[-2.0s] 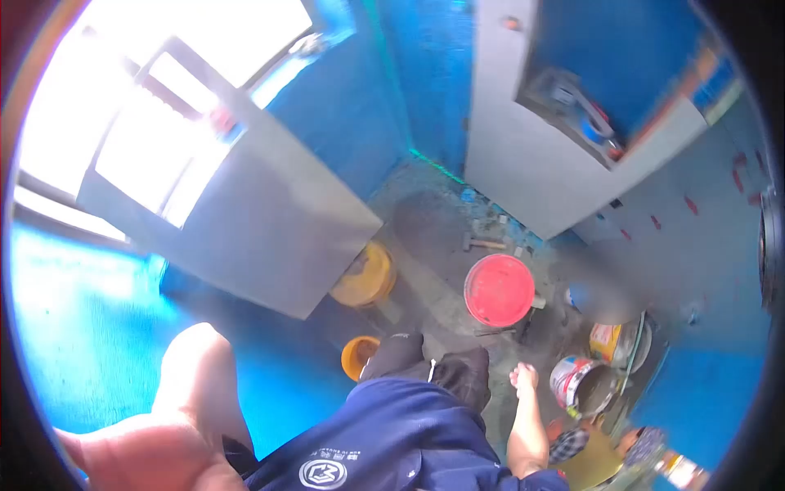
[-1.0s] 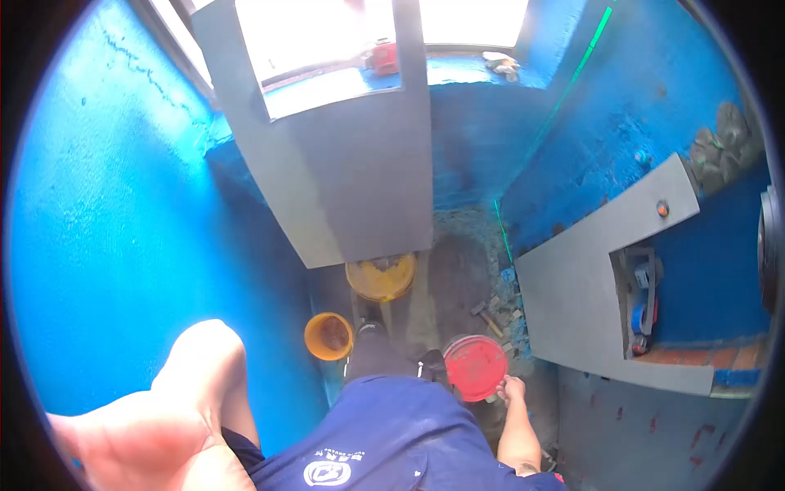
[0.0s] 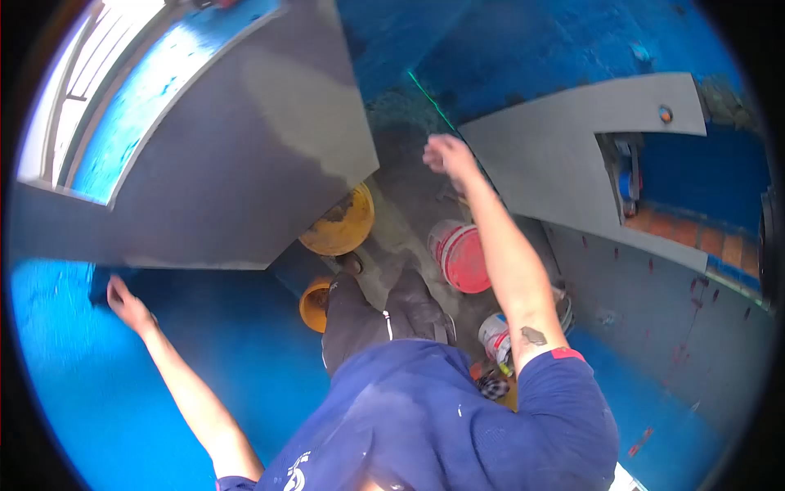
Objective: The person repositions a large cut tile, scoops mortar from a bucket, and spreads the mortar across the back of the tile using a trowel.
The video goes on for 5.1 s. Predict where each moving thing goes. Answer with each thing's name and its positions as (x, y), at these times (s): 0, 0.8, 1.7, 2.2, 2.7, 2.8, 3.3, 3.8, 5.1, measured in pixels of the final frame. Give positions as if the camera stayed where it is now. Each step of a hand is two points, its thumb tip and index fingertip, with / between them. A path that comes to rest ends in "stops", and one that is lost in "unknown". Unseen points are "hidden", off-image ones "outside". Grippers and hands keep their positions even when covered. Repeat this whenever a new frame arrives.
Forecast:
white bucket with red lid: (464, 255) (464, 255) (464, 255) (468, 257) (472, 275) (471, 281) (452, 311) (452, 308) (431, 294)
left hand: (113, 279)/(119, 277) (102, 290)/(115, 286) (215, 304)/(231, 310) (359, 328)/(349, 332) (380, 331)/(366, 334) (380, 333)/(366, 336) (379, 331)/(366, 336) (387, 330)/(377, 331) (126, 268)/(129, 251)
right hand: (433, 142)/(429, 145) (434, 216)/(432, 214) (431, 278)/(433, 281) (462, 286)/(460, 286) (464, 302)/(461, 298) (461, 310)/(458, 307) (442, 340)/(440, 336) (438, 335)/(435, 331) (338, 76)/(357, 54)

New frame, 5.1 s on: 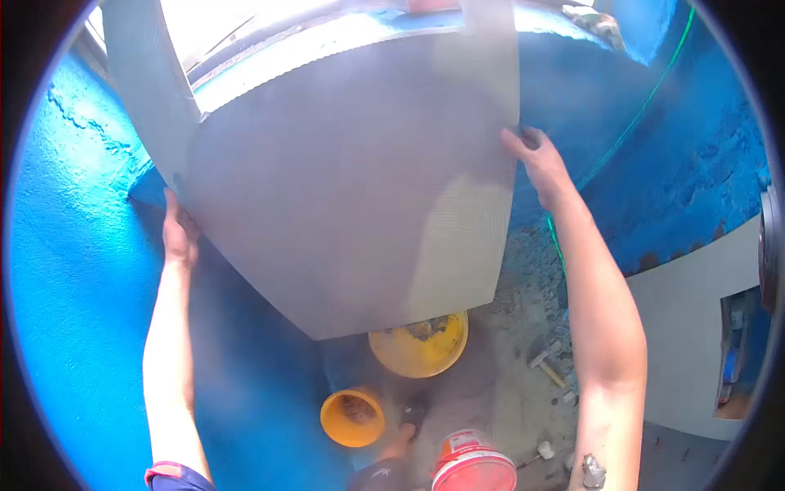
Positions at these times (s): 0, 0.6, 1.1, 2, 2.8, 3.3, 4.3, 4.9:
large grey tile with rectangular cutout: (356, 147) (359, 158) (370, 297) outside (470, 444) (450, 416) (446, 401) (447, 399)
left hand: (168, 192)/(187, 191) (147, 177)/(171, 168) (121, 328)/(133, 311) outside (352, 458)/(368, 449) (348, 442)/(362, 439) (340, 416)/(356, 416) (341, 405)/(358, 407)
right hand: (504, 136)/(526, 131) (502, 101)/(507, 112) (628, 251)/(601, 236) unknown

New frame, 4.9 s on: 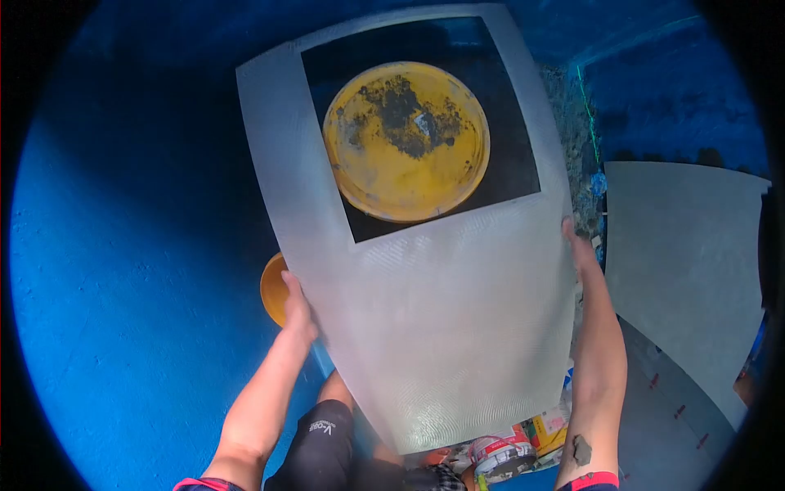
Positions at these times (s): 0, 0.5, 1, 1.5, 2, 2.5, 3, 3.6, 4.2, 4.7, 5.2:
large grey tile with rectangular cutout: (442, 264) (451, 253) (443, 250) (441, 248) (444, 251) (446, 263) (456, 286) (456, 274) (474, 281) (471, 282) (463, 282)
left hand: (287, 272)/(317, 273) (289, 252)/(310, 260) (284, 252)/(307, 257) (283, 254)/(304, 259) (306, 292)/(315, 292) (330, 330)/(326, 330) (322, 316)/(318, 318) (449, 243)/(430, 218) (463, 238)/(436, 216) (461, 240)/(437, 222) (460, 248)/(435, 228)
right hand: (565, 222)/(571, 233) (569, 219)/(573, 238) (562, 218)/(566, 235) (562, 225)/(565, 240) (560, 316)/(569, 314) (533, 407)/(544, 407) (505, 424)/(501, 423) (501, 414)/(491, 424) (500, 418)/(486, 418) (498, 418)/(486, 419) (495, 421)/(482, 422)

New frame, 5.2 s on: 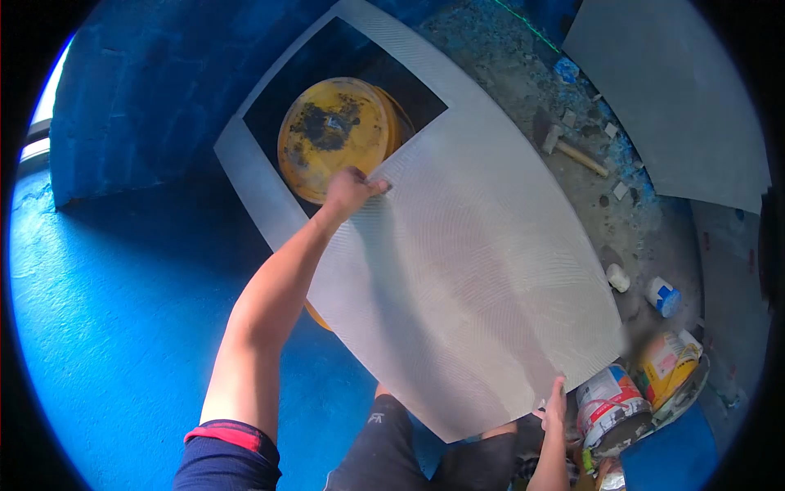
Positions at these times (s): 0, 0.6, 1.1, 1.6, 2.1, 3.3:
large grey tile with rectangular cutout: (429, 221) (473, 248) (490, 347) (448, 392) hidden hidden
left hand: (386, 187)/(365, 184) (374, 195)/(364, 197) (105, 287)/(87, 249) unknown
right hand: (562, 377)/(557, 383) (572, 387)/(564, 391) (569, 375)/(551, 372) (551, 354)/(530, 348) unknown

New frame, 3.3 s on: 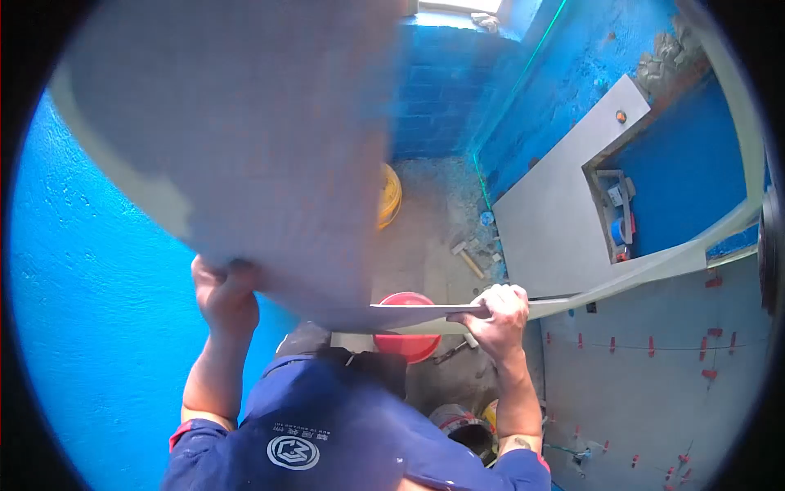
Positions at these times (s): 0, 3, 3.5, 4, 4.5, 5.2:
large grey tile with rectangular cutout: (392, 317) (416, 377) (431, 354) (473, 284) (498, 236) (462, 324)
yellow bucket with stained lid: (388, 196) (389, 204) (402, 204) stops
left hand: (236, 263)/(245, 234) (386, 200)/(385, 204) (405, 203)/(409, 206) (428, 217)/(436, 225) (429, 200)/(426, 228) (408, 220)/(418, 223)
right hand: (455, 317)/(480, 311) (456, 449)/(472, 447) (484, 423)/(499, 417) (508, 366)/(515, 362) (524, 383)/(543, 379) (551, 432)/(560, 431)

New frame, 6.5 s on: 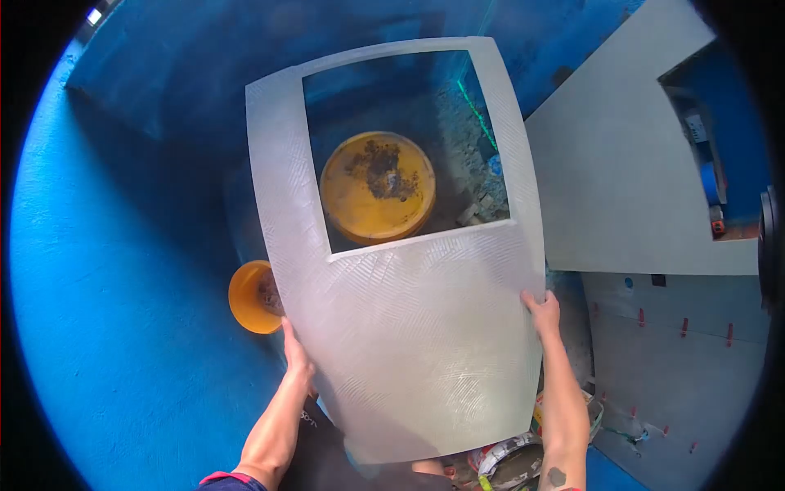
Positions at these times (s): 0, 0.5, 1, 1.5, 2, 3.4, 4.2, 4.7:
large grey tile with rectangular cutout: (420, 285) (397, 263) (392, 256) (395, 255) (421, 293) (507, 399) (500, 399) (451, 337)
trowel with lime-green handle: (485, 482) (485, 482) (485, 482) (485, 482) hidden (501, 462) (518, 463) outside
left hand: (284, 320)/(300, 319) (288, 300)/(303, 306) (287, 294)/(301, 299) (283, 294)/(296, 299) (295, 301)/(302, 307) (481, 445)/(472, 442) (471, 448)/(459, 446) (410, 426)/(403, 425)
right hand: (523, 294)/(537, 295) (488, 256)/(504, 258) (485, 253)/(501, 255) (479, 248)/(495, 251) (508, 326)/(526, 321) (496, 453)/(493, 454) (507, 459)/(506, 460) outside

